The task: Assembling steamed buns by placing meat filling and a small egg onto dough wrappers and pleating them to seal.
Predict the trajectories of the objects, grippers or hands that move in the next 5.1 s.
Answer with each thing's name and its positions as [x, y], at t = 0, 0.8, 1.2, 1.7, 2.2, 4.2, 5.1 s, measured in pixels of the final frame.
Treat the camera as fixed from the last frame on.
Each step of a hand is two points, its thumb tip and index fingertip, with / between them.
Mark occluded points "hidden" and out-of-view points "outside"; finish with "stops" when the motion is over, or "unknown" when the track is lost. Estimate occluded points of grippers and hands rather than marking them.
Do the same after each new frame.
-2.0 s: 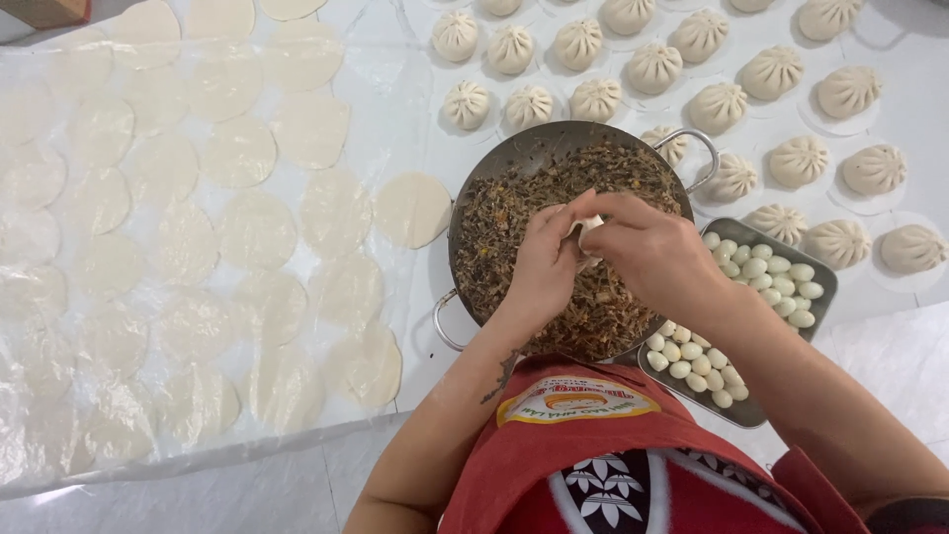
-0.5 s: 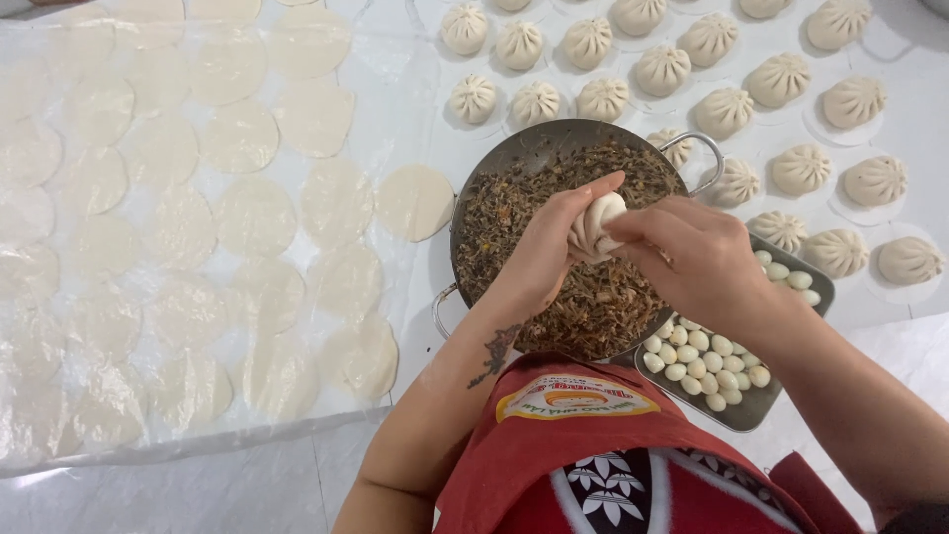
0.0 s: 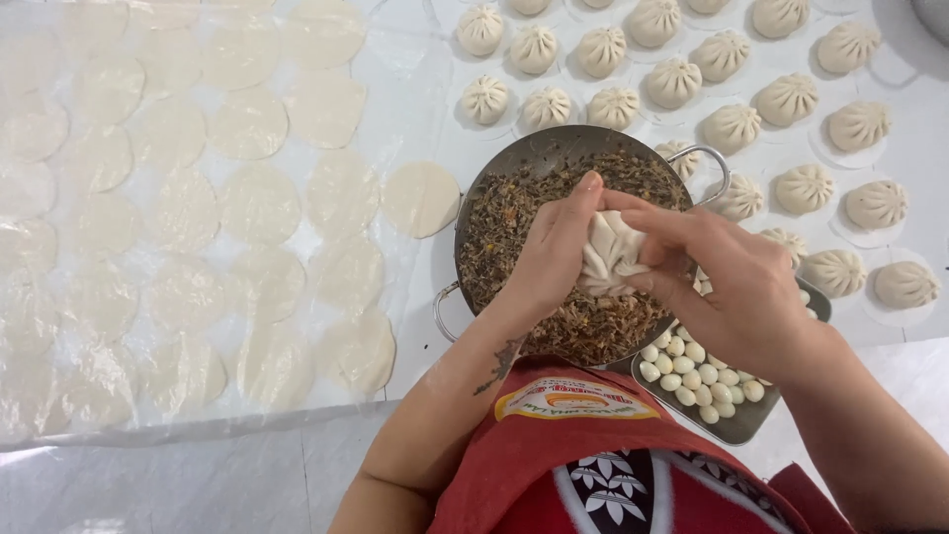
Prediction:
pleated white bun: [611, 254] [612, 262] [613, 268] [606, 276] [627, 269] [534, 223] [321, 226]
left hand: [593, 177]/[652, 222] [585, 197]/[645, 228] [594, 201]/[649, 236] [599, 198]/[643, 247] [613, 195]/[672, 232] [510, 182]/[545, 170] [278, 209]/[299, 195]
right hand: [634, 273]/[639, 246] [630, 269]/[636, 259] [630, 281]/[631, 269] [627, 294]/[623, 262] [644, 276]/[661, 280] unknown

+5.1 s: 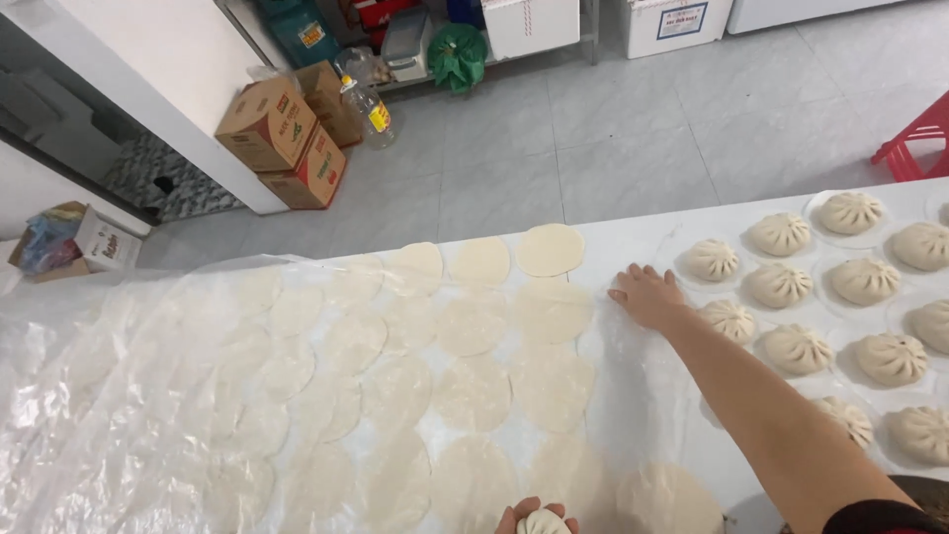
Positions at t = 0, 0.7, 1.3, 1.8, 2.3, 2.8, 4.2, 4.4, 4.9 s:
pleated white bun: [543, 524] [606, 361] [632, 240] [645, 244] stops
round dough wrapper: [667, 501] [667, 501] [667, 501] [667, 501] [648, 519] outside outside outside outside
round white paper liner: [630, 270] [638, 245] [638, 245] [638, 245] [638, 245] hidden hidden hidden hidden
clear plastic sheet: [326, 415] [326, 415] [326, 415] [392, 424] [329, 484] [377, 487] stops
left hand: [506, 505]/[533, 494] [558, 314]/[594, 306] [658, 498]/[631, 483] outside outside/[489, 503] outside outside outside outside
right hand: [614, 290]/[623, 284] [597, 387]/[562, 329] [618, 249]/[631, 219] [692, 388]/[688, 387] [656, 519]/[653, 493] outside outside outside outside

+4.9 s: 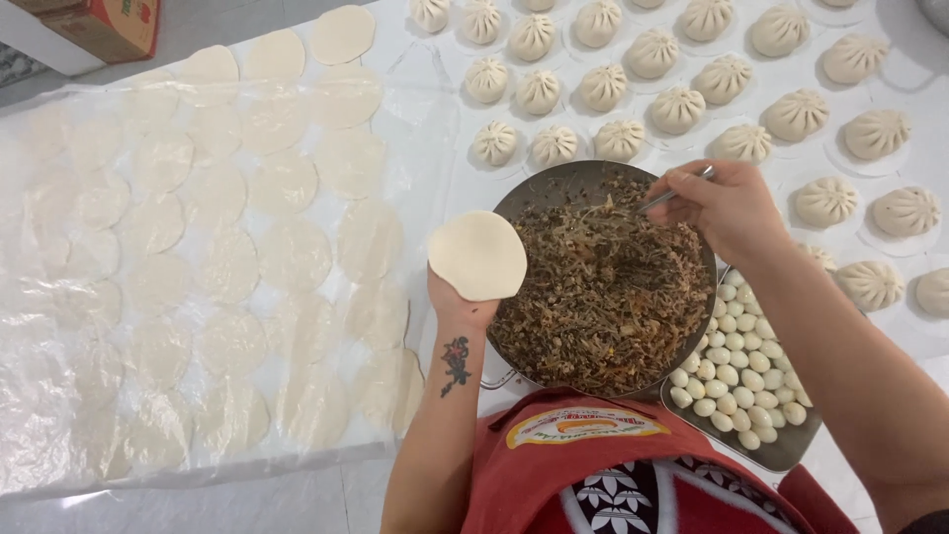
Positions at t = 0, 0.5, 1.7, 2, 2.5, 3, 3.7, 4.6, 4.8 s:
round dough wrapper: [477, 255] [550, 248] [485, 259] [484, 253] [569, 251] [579, 268] [559, 271] [590, 282] [592, 283]
metal spoon: [661, 197] [577, 237] [651, 257] [686, 242] [646, 219] [660, 219] [661, 273] hidden hidden
left hand: [443, 233]/[472, 216] [574, 277]/[549, 209] [487, 230]/[513, 213] [494, 226]/[517, 209] [541, 207]/[570, 199] [542, 219]/[595, 213] [529, 232]/[551, 214] [562, 239]/[599, 224] [549, 237]/[588, 219]
right hand: [673, 176]/[660, 187] [595, 252]/[580, 247] [679, 233]/[661, 241] [709, 218]/[695, 228] [679, 193]/[656, 200] [708, 190]/[692, 199] [671, 261]/[675, 282] [791, 290]/[801, 299] [786, 293]/[801, 291]

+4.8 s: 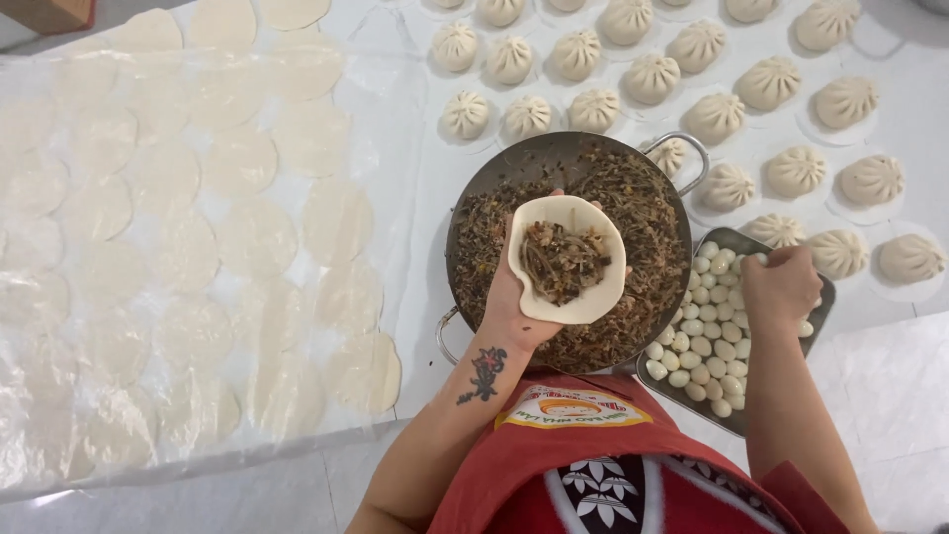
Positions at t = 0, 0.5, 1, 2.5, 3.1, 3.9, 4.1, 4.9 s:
round dough wrapper: [566, 260] [566, 250] [550, 250] [574, 275] [559, 268] [545, 260] [545, 260] [553, 264]
small peeled quail egg: [758, 261] [630, 238] [541, 256] [572, 275] [556, 262] [541, 257] [542, 263] hidden
left hand: [522, 213]/[561, 194] [513, 206]/[577, 197] [494, 207]/[572, 209] [582, 280]/[564, 232] [556, 267]/[543, 224] [545, 258]/[534, 209] [554, 254]/[542, 213] [561, 259]/[559, 226]
right hand: [757, 264]/[771, 261] [624, 246]/[639, 241] [557, 267]/[546, 260] [593, 247]/[590, 239] [591, 245]/[594, 229] [589, 246]/[596, 231] [583, 251]/[578, 239] [580, 273]/[581, 261]

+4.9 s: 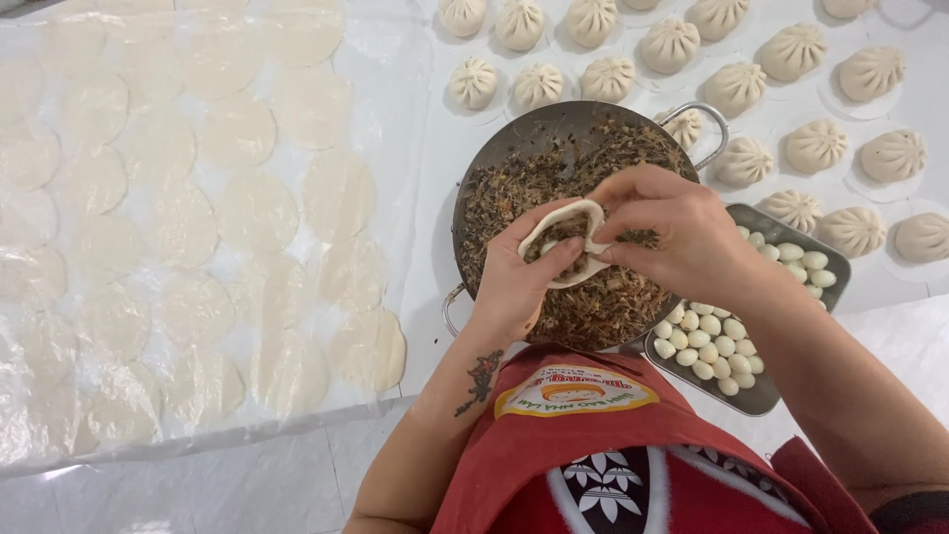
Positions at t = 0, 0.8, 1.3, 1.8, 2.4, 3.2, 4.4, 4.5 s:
round dough wrapper: [565, 243] [562, 251] [566, 241] [567, 237] [567, 233] [571, 228] [626, 194] [633, 200]
left hand: [573, 238]/[571, 204] [569, 242]/[584, 213] [558, 234]/[577, 200] [559, 225]/[572, 191] [557, 226]/[564, 184] [560, 228]/[559, 180] [573, 216]/[567, 191] [555, 231]/[580, 197]
right hand: [595, 253]/[596, 241] [595, 245]/[589, 245] [593, 244]/[585, 242] [591, 240]/[583, 232] [593, 230]/[592, 220] [589, 239]/[582, 236] [663, 213]/[683, 196] [665, 213]/[681, 194]

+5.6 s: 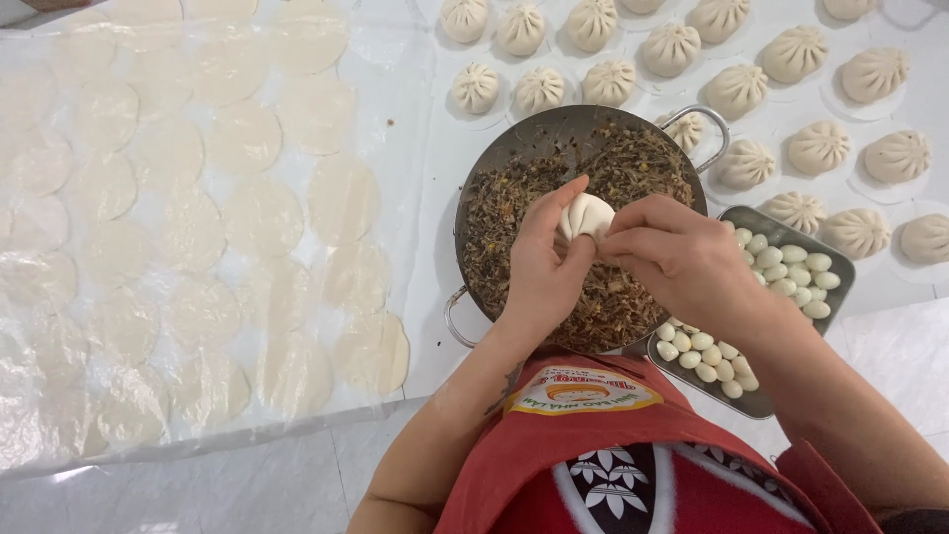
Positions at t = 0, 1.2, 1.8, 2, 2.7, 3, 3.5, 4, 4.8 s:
round dough wrapper: [587, 223] [594, 260] [595, 275] [589, 276] [589, 277] [594, 270] [598, 278] [616, 257] [660, 228]
left hand: [583, 234]/[581, 178] [572, 204]/[628, 224] [568, 195]/[632, 239] [570, 197]/[632, 242] [579, 200]/[629, 240] [574, 202]/[626, 231] [581, 194]/[627, 237] [598, 194]/[637, 217] [656, 181]/[691, 197]
right hand: [611, 245]/[602, 251] [625, 280]/[617, 253] [624, 282]/[630, 265] [619, 289]/[607, 257] [605, 281]/[608, 270] [609, 268]/[619, 266] [599, 285]/[614, 279] [622, 260]/[643, 264] [766, 194]/[764, 174]

